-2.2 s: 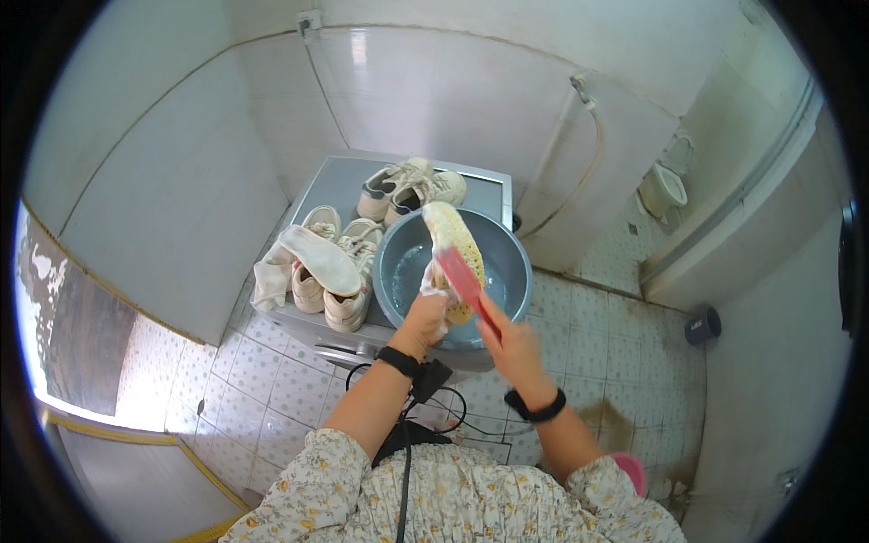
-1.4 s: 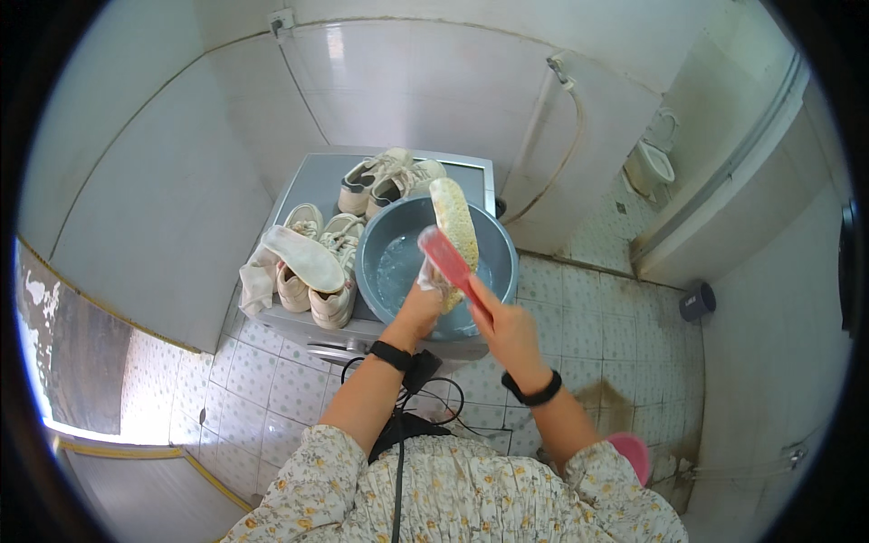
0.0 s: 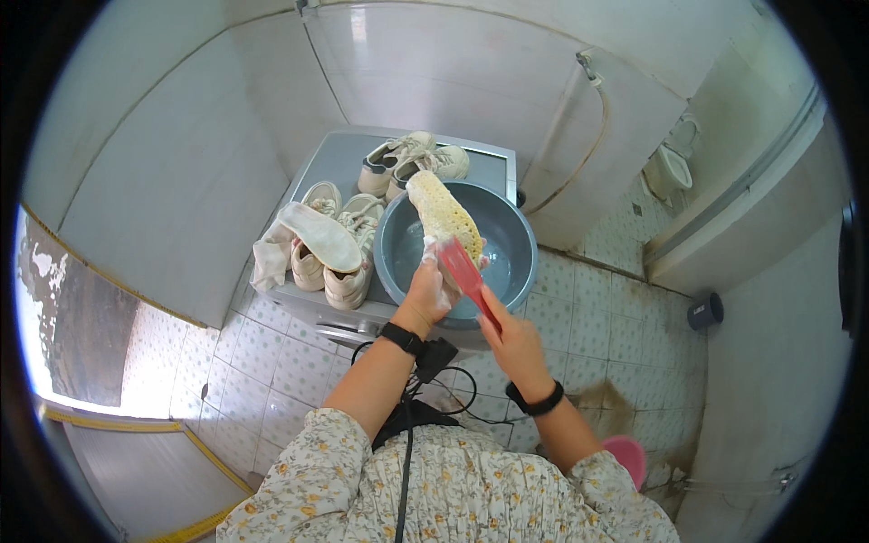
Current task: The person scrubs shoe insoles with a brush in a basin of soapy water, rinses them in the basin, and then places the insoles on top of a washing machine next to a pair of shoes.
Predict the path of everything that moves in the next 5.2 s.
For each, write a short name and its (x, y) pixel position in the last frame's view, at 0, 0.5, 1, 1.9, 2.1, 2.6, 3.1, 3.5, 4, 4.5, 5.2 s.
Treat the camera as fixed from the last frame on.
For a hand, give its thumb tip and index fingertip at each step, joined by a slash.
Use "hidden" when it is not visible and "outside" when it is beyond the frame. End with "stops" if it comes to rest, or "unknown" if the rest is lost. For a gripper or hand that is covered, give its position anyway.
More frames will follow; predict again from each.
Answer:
white insole with yellow perforated underside: (445, 221) (422, 222) (426, 220) (440, 227) (435, 231) (446, 236) (449, 239) (453, 239) (451, 234) (452, 246) (452, 241)
red scrubbing brush: (468, 281) (465, 268) (469, 288) (489, 255) (476, 283) (481, 297) (491, 266) (496, 300) (495, 262) (484, 245) (486, 283)
left hand: (431, 237)/(464, 231) (435, 241)/(456, 231) (445, 244)/(455, 234) (458, 257)/(460, 240) (448, 255)/(453, 238) (451, 258)/(452, 237) (452, 264)/(453, 237) (451, 262)/(453, 237) (456, 269)/(458, 235) (456, 261)/(459, 239) (442, 245)/(456, 238)
right hand: (482, 324)/(487, 290) (480, 317)/(484, 285) (484, 322)/(491, 290) (498, 299)/(506, 269) (488, 321)/(495, 292) (496, 328)/(502, 299) (502, 306)/(509, 279) (504, 333)/(513, 304) (505, 300)/(512, 272) (492, 296)/(500, 266) (500, 321)/(508, 288)

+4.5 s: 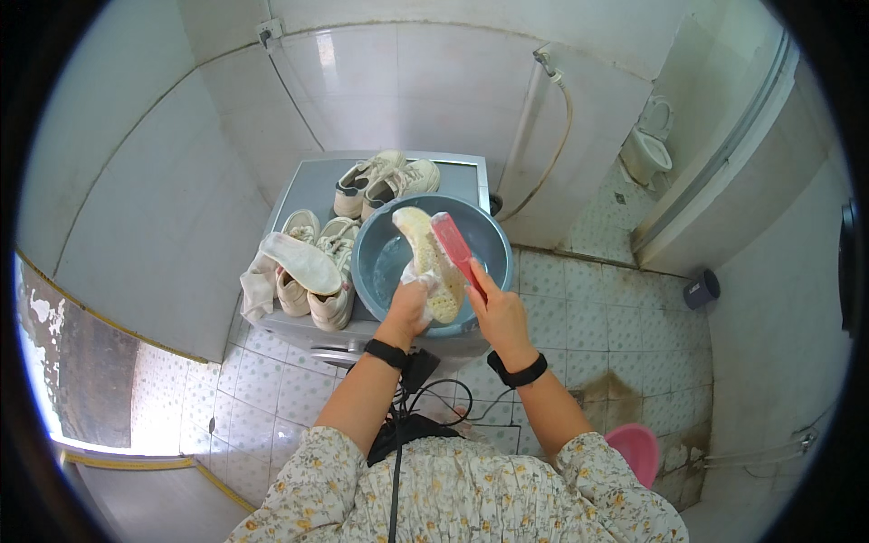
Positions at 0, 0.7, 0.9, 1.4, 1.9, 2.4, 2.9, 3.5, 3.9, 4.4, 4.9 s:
white insole with yellow perforated underside: (428, 258) (431, 253) (435, 251) (422, 263) (409, 259) (403, 251) (410, 253) (435, 276) stops
red scrubbing brush: (459, 254) (467, 290) (462, 299) (492, 280) (463, 252) (462, 295) stops
left hand: (433, 273)/(434, 251) (418, 258)/(431, 250) (416, 256)/(428, 250) (404, 264)/(409, 255) (403, 267)/(394, 254) (408, 270)/(396, 256) (418, 275)/(397, 245) (405, 248)/(406, 222) (410, 263)/(407, 260) (396, 310)/(393, 307) (407, 272)/(403, 283)
right hand: (471, 302)/(475, 272) (481, 326)/(485, 293) (478, 338)/(481, 305) (499, 324)/(489, 305) (497, 269)/(486, 254) (471, 275)/(453, 257) (478, 228)/(469, 223) (570, 175)/(565, 162) (492, 242)/(481, 238) (492, 252)/(480, 250) (459, 256)/(455, 256)

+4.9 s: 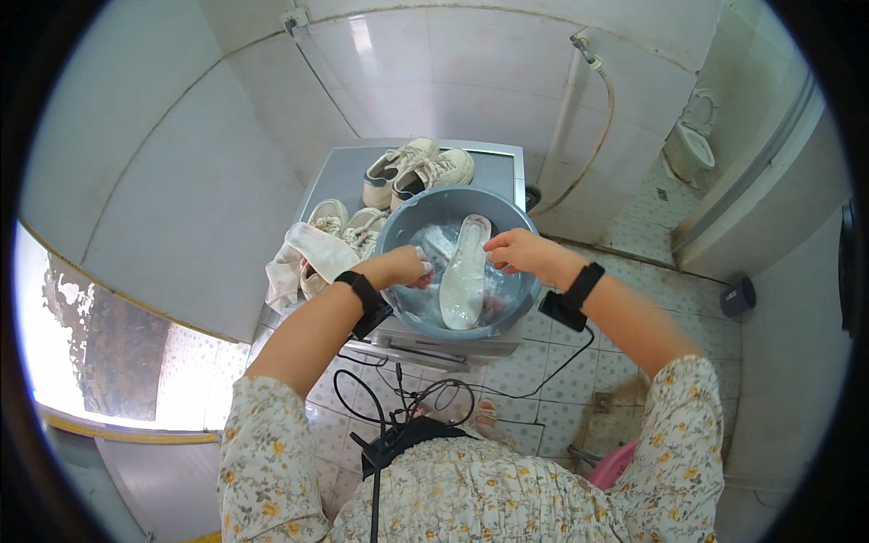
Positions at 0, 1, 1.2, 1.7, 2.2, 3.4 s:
left hand: (434, 268)/(430, 279) (436, 235)/(448, 241) (424, 229)/(443, 236) (438, 223)/(473, 233) (407, 227)/(434, 252) (494, 267)/(499, 218)
right hand: (488, 255)/(484, 254) (426, 253)/(431, 261) (445, 268)/(435, 255) (456, 270)/(452, 255) (493, 267)/(493, 262) (467, 238)/(459, 235)

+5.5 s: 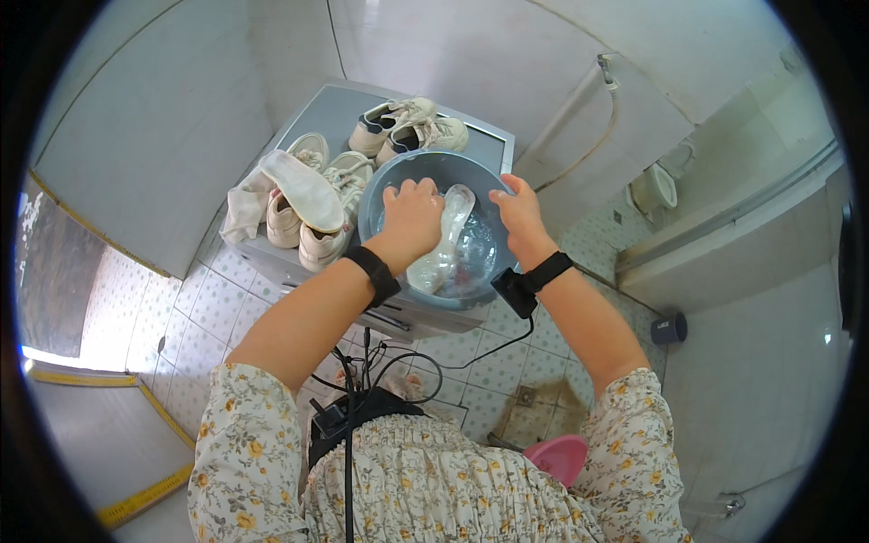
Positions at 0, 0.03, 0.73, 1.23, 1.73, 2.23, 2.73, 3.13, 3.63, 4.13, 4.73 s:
crumpled white cloth: (246, 208) (246, 208) (246, 208) (246, 208) (252, 200) (264, 208) (260, 214) (250, 210) (237, 202) (248, 231) (266, 236)
left hand: (431, 220)/(439, 204) (430, 217)/(437, 203) (450, 217)/(446, 203) (307, 181)/(310, 178) (257, 223)/(257, 209) (243, 208)/(253, 209) (243, 200)/(257, 210) (244, 198)/(257, 198) (228, 192)/(239, 201) (227, 199)/(242, 203) (250, 206)/(264, 204)
right hand: (492, 193)/(501, 178) (492, 192)/(501, 177) (457, 232)/(454, 223) (475, 231)/(476, 218) (254, 212)/(257, 202) (255, 217)/(256, 219) (247, 216)/(257, 224) (249, 210)/(255, 207) (249, 226)/(248, 200) (239, 197)/(238, 200) (242, 205)/(250, 191)

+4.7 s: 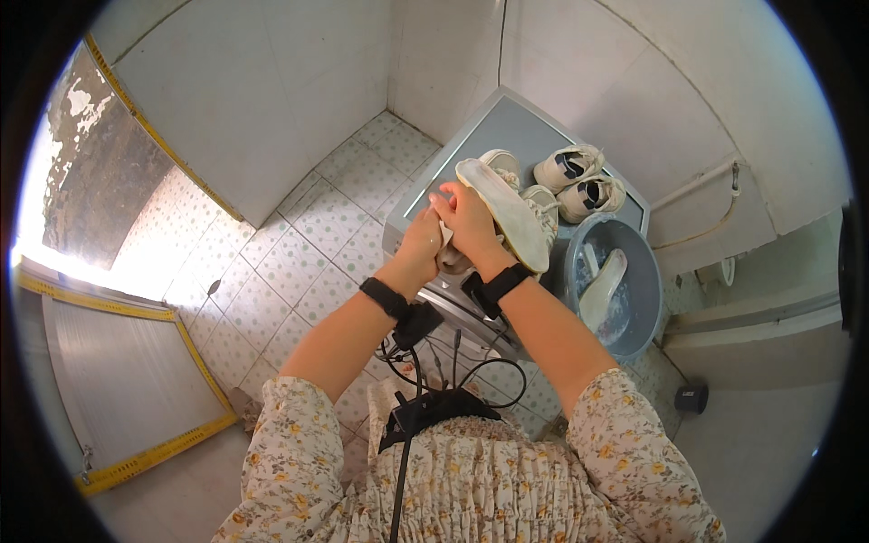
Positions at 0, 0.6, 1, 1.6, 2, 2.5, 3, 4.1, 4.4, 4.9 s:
crumpled white cloth: (447, 244) hidden hidden hidden hidden hidden hidden (385, 320) stops
left hand: (438, 207)/(453, 211) (506, 249)/(506, 240) (502, 271)/(499, 259) (529, 314)/(528, 300) (552, 341)/(549, 329) (556, 324)/(554, 314) (515, 320)/(513, 310) (475, 341)/(487, 340) (425, 343)/(434, 334) (249, 360)/(253, 355)
right hand: (434, 206)/(442, 191) (521, 174)/(536, 161) (502, 177)/(514, 159) (514, 185)/(529, 167) (508, 188)/(512, 168) (452, 223)/(439, 210) (485, 170)/(483, 168) (385, 272)/(378, 260) (372, 280)/(365, 271) (362, 322)/(357, 315)

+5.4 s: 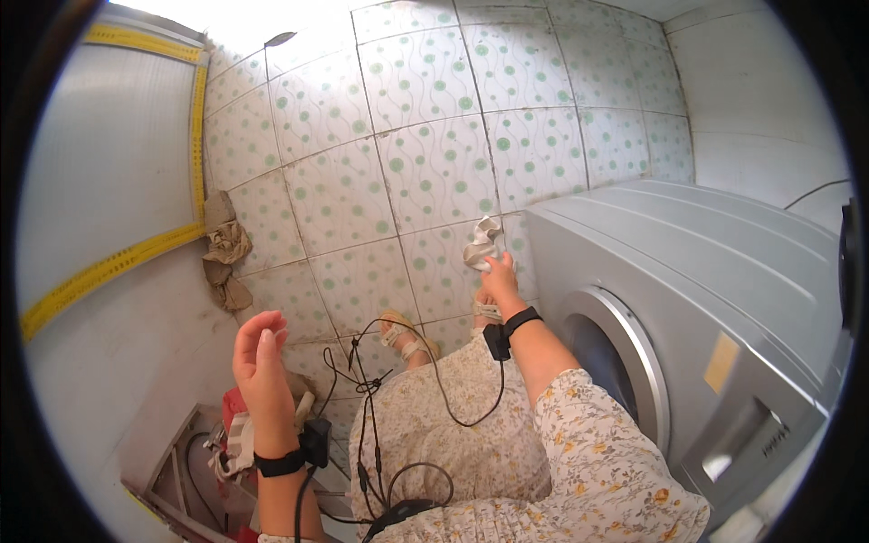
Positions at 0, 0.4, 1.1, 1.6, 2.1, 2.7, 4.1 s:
crumpled white cloth: (482, 243) (484, 241) outside hidden hidden hidden hidden
left hand: (264, 332)/(269, 316) (279, 295)/(283, 282) (453, 514)/(466, 469) unknown
right hand: (483, 273)/(484, 259) (475, 256)/(481, 248) (550, 542)/(545, 503) unknown

